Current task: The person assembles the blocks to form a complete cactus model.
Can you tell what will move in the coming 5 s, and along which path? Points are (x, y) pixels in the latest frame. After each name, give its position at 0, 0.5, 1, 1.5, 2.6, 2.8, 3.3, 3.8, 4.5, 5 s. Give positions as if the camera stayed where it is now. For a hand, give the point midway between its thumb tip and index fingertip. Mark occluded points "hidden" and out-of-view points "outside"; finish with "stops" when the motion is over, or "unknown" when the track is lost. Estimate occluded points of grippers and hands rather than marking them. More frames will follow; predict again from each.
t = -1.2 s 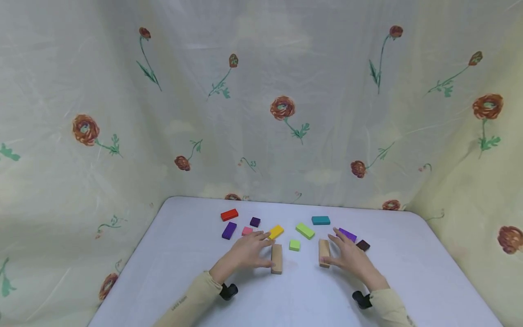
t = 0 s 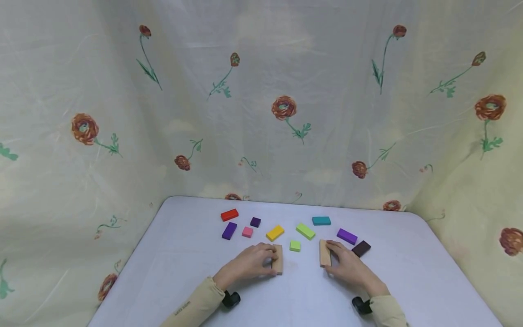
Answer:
long natural wooden block: (278, 259) (278, 259) (278, 259) (284, 267) (293, 293) (295, 299) (298, 309) stops
long natural wooden block: (325, 253) (324, 252) (323, 251) (324, 251) (324, 251) (324, 251) (323, 251) (323, 251) (320, 253) (311, 255)
left hand: (282, 260) (282, 259) (283, 261) (287, 268) (297, 297) (300, 306) (303, 317) stops
right hand: (327, 249) (325, 247) (325, 247) (325, 246) (325, 246) (325, 246) (326, 247) (325, 246) (321, 249) (312, 252)

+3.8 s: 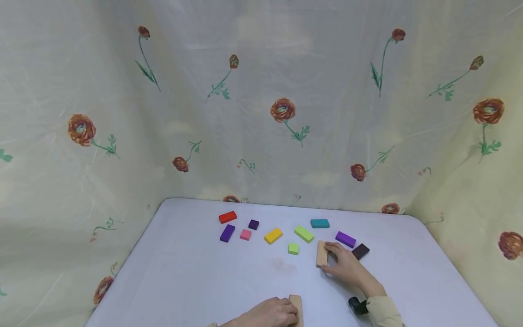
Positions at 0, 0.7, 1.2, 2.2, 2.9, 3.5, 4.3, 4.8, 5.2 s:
long natural wooden block: (322, 254) (319, 256) (309, 258) (295, 263) (293, 271) (294, 275) stops
small lime green square block: (293, 248) (293, 248) (293, 248) (284, 250) stops
right hand: (324, 249) (320, 252) (311, 254) (297, 259) (296, 267) stops

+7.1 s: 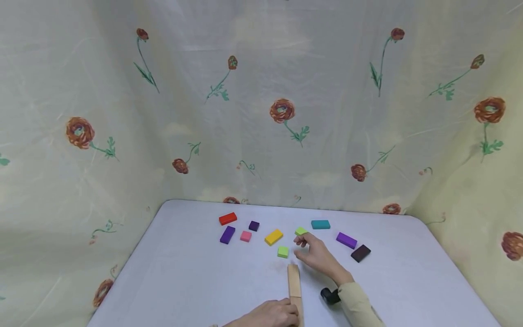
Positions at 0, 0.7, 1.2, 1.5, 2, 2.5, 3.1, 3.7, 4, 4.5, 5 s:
small lime green square block: (283, 252) (283, 252) (283, 252) (284, 252) (289, 252) (291, 254) (293, 258) stops
right hand: (298, 242) (291, 242) (289, 245) (290, 245) (294, 245) (297, 247) (298, 251) (298, 253) (299, 253) (302, 248) (325, 238)

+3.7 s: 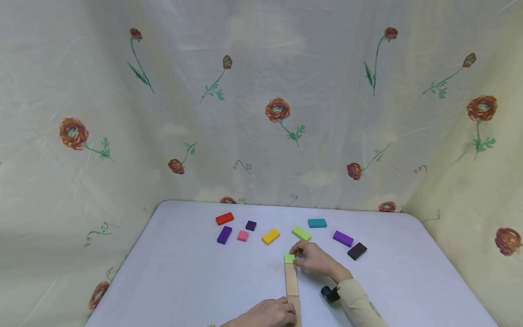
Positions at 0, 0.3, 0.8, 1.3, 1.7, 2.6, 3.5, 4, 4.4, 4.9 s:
dark brown block: (357, 251) (357, 251) (357, 251) (357, 251) (357, 251) (356, 252) (356, 253) (353, 255) (342, 258) (325, 263)
right hand: (295, 252) (296, 252) (299, 247) (321, 236) (344, 233) (357, 245) (358, 246) (356, 252) (345, 254) (329, 259)

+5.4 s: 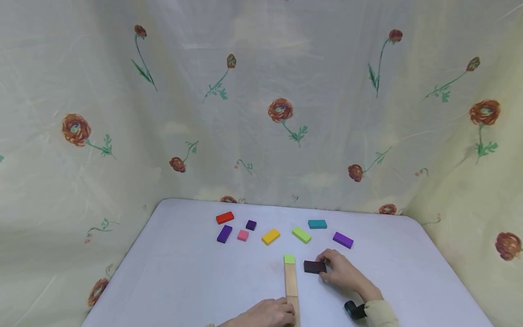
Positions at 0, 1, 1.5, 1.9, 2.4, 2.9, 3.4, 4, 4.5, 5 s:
right hand: (319, 262) (312, 267) (311, 268) (317, 249) (340, 230) (345, 234) (347, 236) (345, 237) (343, 239) (345, 242)

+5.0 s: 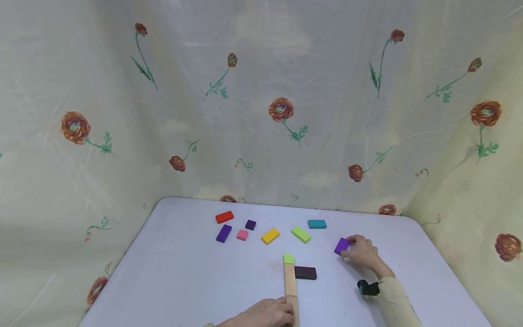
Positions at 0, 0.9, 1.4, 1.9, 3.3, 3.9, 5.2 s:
purple rectangular block: (342, 246) (322, 251) (317, 255) (315, 257) stops
right hand: (345, 242) (325, 246) (319, 248) (318, 251) (317, 253) (319, 240) (304, 228)

